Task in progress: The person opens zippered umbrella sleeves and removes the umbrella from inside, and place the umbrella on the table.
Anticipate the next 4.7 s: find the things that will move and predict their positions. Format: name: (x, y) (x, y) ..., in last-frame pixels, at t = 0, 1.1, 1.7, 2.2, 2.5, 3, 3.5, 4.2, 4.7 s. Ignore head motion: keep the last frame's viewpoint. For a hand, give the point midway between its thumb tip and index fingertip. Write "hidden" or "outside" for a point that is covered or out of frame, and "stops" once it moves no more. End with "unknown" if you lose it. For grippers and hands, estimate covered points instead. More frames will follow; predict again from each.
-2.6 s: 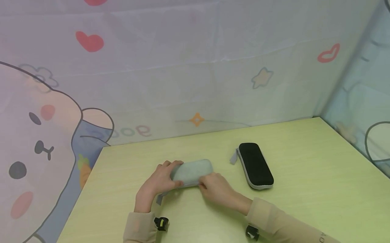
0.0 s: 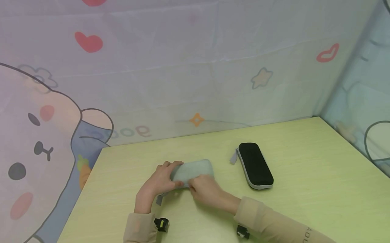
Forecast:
right hand: (191, 186) (187, 186) (185, 186) (184, 186) (184, 186) (183, 187) (183, 186) (186, 187) (191, 176)

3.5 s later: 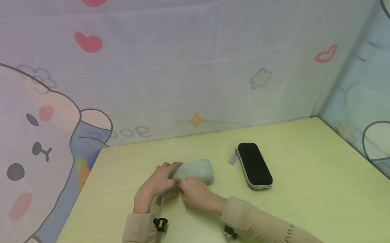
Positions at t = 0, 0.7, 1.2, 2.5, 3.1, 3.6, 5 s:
left hand: (180, 167) (183, 169) (182, 171) (183, 168) (185, 170) (189, 167) (199, 173)
right hand: (183, 187) (185, 188) (191, 176) (198, 163) (198, 167) (198, 171) (199, 176)

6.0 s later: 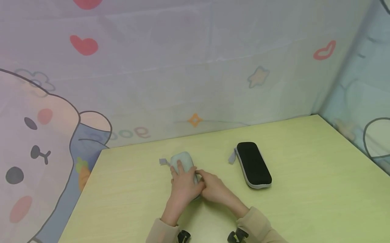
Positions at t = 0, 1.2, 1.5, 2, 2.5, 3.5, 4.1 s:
light blue zippered umbrella case: (185, 175) (183, 177) (180, 178) (177, 179) (175, 179) (172, 181) (172, 181)
left hand: (198, 171) (184, 169) (180, 169) (173, 168) (165, 168) (159, 172) (157, 174)
right hand: (198, 177) (198, 176) (197, 176) (192, 173) (189, 173) (183, 176) (183, 169)

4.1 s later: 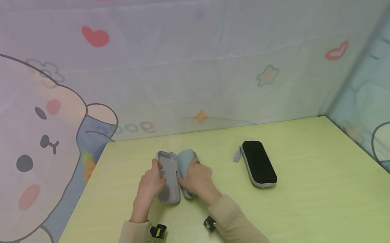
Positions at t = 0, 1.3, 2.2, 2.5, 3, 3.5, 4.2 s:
light blue folded umbrella: (190, 173) (187, 168) (199, 165) (205, 164) (208, 166) (210, 170) (210, 172)
right hand: (188, 165) (188, 159) (199, 158) (204, 157) (207, 159) (209, 160) (209, 163)

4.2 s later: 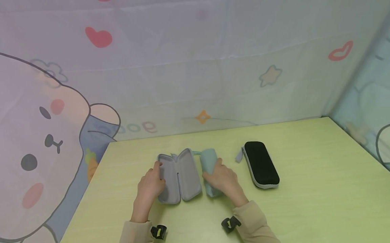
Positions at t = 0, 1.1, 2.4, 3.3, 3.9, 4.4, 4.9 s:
left hand: (162, 168) (162, 166) (179, 165) (210, 167) (231, 170) (240, 171) (253, 172)
right hand: (211, 164) (209, 162) (216, 157) (230, 162) (236, 159) (240, 150) (239, 144)

